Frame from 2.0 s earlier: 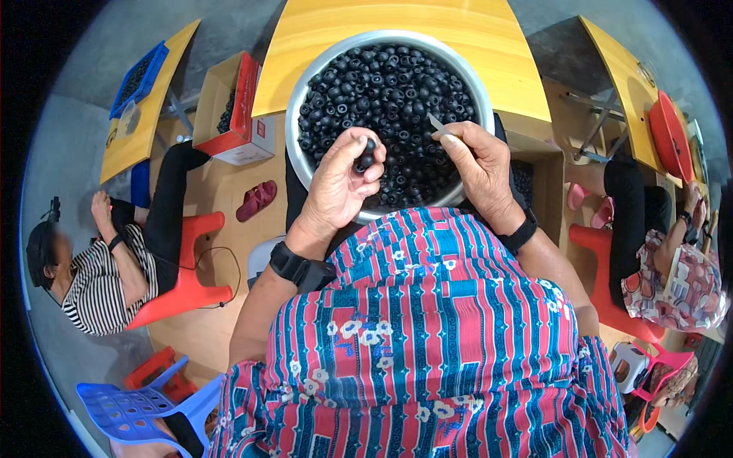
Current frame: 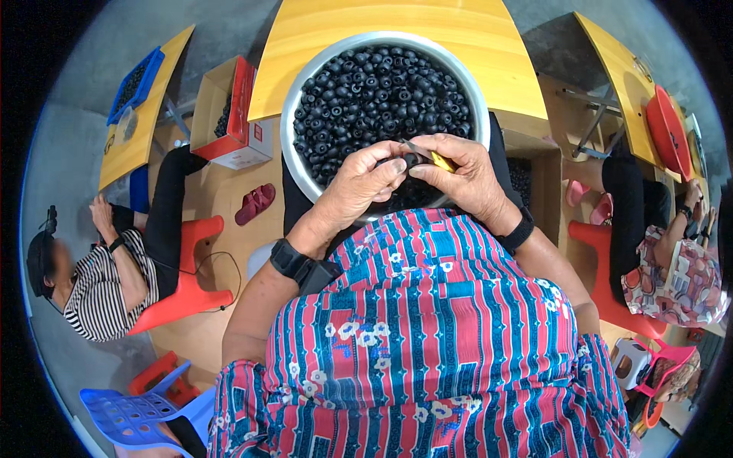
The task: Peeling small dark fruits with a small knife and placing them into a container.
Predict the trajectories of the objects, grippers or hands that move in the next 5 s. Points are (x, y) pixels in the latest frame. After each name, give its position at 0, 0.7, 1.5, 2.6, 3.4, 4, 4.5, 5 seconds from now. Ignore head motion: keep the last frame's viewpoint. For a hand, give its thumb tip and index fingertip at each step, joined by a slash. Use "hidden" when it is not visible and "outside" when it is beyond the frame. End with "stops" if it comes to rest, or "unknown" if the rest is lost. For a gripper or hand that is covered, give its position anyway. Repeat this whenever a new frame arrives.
small knife with yellow handle: (432, 157) (425, 156) (414, 167) (413, 172) (411, 171) (411, 171) (416, 143) (416, 166)
handful of small dark fruits: (407, 161) (401, 164) (390, 161) (390, 165) (389, 164) (390, 163) (388, 163) (391, 171)
left hand: (402, 162)/(414, 158) (392, 154)/(408, 160) (379, 154)/(396, 159) (383, 160)/(397, 166) (383, 160)/(396, 165) (385, 163)/(394, 166) (384, 160)/(393, 166) (386, 159)/(403, 157)
right hand: (414, 173)/(410, 147) (408, 174)/(407, 153) (410, 178)/(416, 167) (411, 183)/(417, 170) (410, 180)/(414, 168) (410, 180)/(415, 169) (420, 159)/(422, 147) (407, 171)/(397, 151)

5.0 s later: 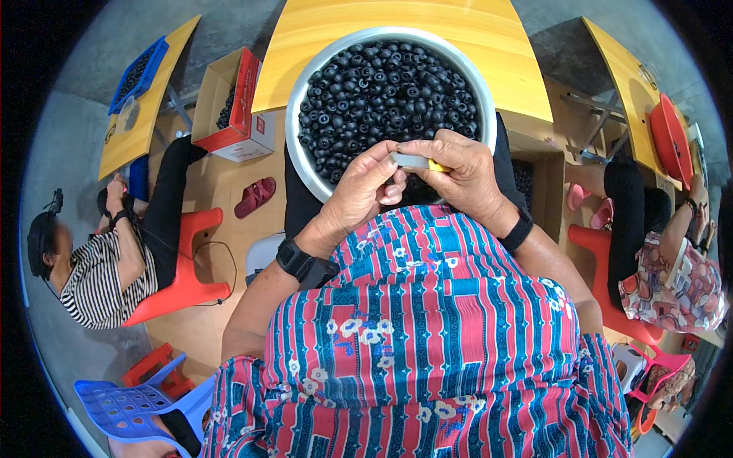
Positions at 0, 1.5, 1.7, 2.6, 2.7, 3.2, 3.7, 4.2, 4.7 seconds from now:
handful of small dark fruits: (397, 167) (396, 158) (396, 158) (399, 155) (397, 163) (390, 158) (392, 149) (404, 158) (402, 161)
left hand: (393, 155)/(410, 153) (390, 155)/(401, 160) (391, 155)/(402, 160) (390, 151)/(401, 156) (388, 150)/(400, 154) (384, 148)/(400, 148) (380, 146)/(394, 146) (396, 155)/(404, 155) (392, 150)/(407, 154)
right hand: (414, 168)/(404, 148) (417, 175)/(425, 162) (417, 176)/(425, 163) (415, 167)/(409, 139) (409, 175)/(401, 143) (415, 182)/(400, 143) (417, 178)/(408, 153) (417, 167)/(412, 147) (420, 164)/(414, 146)

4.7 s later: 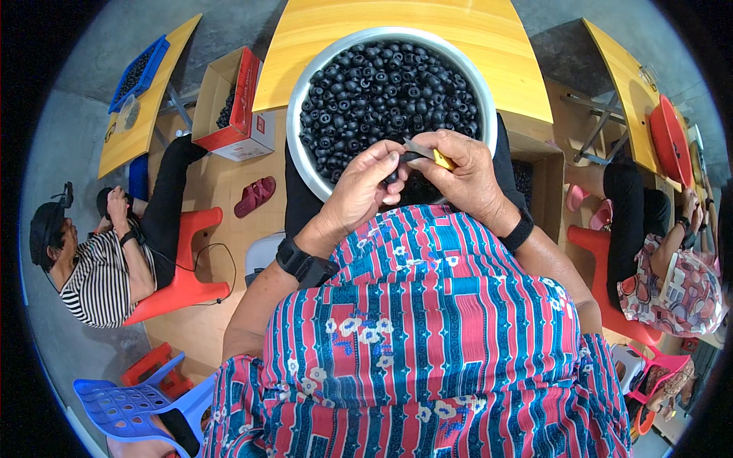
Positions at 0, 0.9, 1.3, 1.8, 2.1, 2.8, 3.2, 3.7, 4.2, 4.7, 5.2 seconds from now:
small knife with yellow handle: (432, 155) (429, 158) (432, 141) (419, 169) (424, 158) (434, 133) (421, 161) (416, 170) (421, 168) (420, 167) (427, 171)
handful of small dark fruits: (401, 161) (406, 165) (393, 159) (391, 159) (390, 159) (390, 159) (393, 162) (386, 156) stops
left hand: (391, 150)/(406, 154) (401, 165)/(419, 158) (389, 157)/(401, 154) (387, 155)/(401, 155) (388, 155)/(402, 156) (389, 155)/(400, 158) (386, 155)/(400, 150) (384, 154)/(398, 148) (387, 150)/(400, 150) (390, 158)/(402, 153) (388, 151)/(399, 150)
right hand: (419, 164)/(413, 146) (412, 175)/(408, 152) (428, 160)/(426, 147) (417, 179)/(421, 168) unknown

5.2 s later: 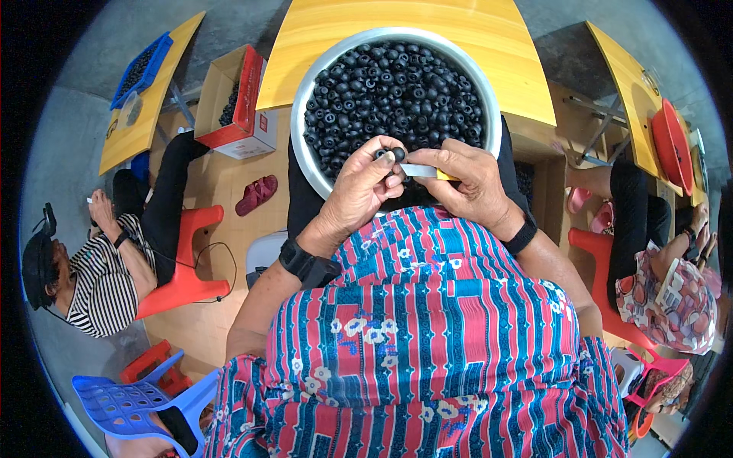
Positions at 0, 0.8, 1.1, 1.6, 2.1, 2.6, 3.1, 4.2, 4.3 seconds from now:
small knife with yellow handle: (431, 172) (422, 167) (421, 144) (431, 132) (440, 121) (449, 109) (464, 113) (433, 154) (432, 154)
handful of small dark fruits: (391, 155) (389, 161) (374, 151) (527, 178) hidden hidden hidden hidden hidden
left hand: (392, 151)/(402, 150) (394, 162)/(404, 160) (374, 149)/(386, 153) (527, 183)/(525, 184) (574, 175)/(564, 156) (395, 139)/(408, 132) (413, 150)/(423, 131) (405, 163)/(421, 155) (405, 162)/(420, 155)
right hand: (426, 181)/(415, 158) (419, 181)/(424, 163) (420, 158)/(427, 151) (405, 178)/(408, 163) (407, 164)/(407, 145) (452, 129)/(448, 114) (468, 129)/(455, 114) (422, 170)/(419, 148) (421, 170)/(419, 148)

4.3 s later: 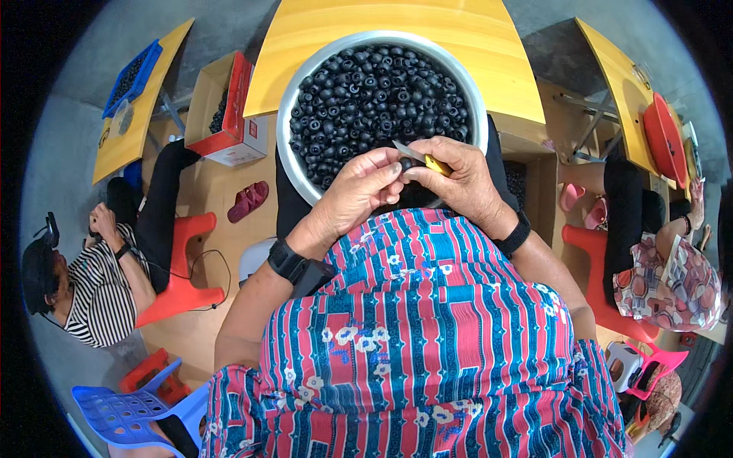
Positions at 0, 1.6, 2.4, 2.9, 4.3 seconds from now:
small knife with yellow handle: (423, 158) (419, 133) (419, 164) (418, 163) (413, 174)
small dark fruit: (408, 164) (393, 161) (395, 154) (394, 156) (387, 158)
left hand: (396, 167)/(410, 159) (385, 156)/(399, 160) (385, 149)/(397, 154) (387, 152)/(401, 154) (378, 159)/(392, 149)
right hand: (412, 174)/(409, 152) (425, 147)/(429, 143) (417, 172)/(418, 163) (415, 174)/(421, 165) (411, 185)/(395, 149)

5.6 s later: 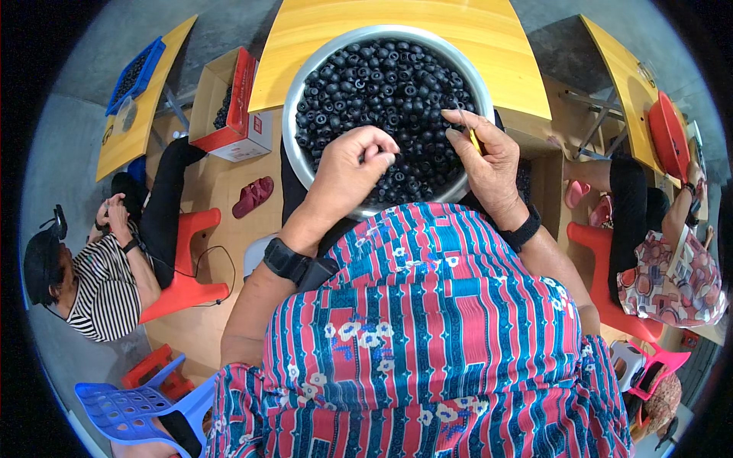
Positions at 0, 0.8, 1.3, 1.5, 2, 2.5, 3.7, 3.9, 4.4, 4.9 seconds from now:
small knife with yellow handle: (472, 136) (452, 146) (432, 157) (429, 157) (422, 147) (422, 163) (422, 163) (422, 161) (427, 136) (423, 165)
small dark fruit: hidden (400, 156) (415, 162) (414, 164) (398, 148) (399, 153) stops
left hand: (389, 158)/(391, 154) (400, 163)/(400, 153) (405, 159)/(416, 157) (405, 159)/(415, 160) (390, 145)/(401, 149) (391, 149)/(402, 152) unknown
right hand: (452, 135)/(448, 115) (431, 155)/(427, 131) (416, 175)/(411, 152) (415, 177)/(411, 156) (432, 159)/(427, 151) (421, 177)/(425, 163) (423, 171)/(425, 159) (422, 173)/(425, 159) (433, 146)/(432, 143) (423, 174)/(423, 162)

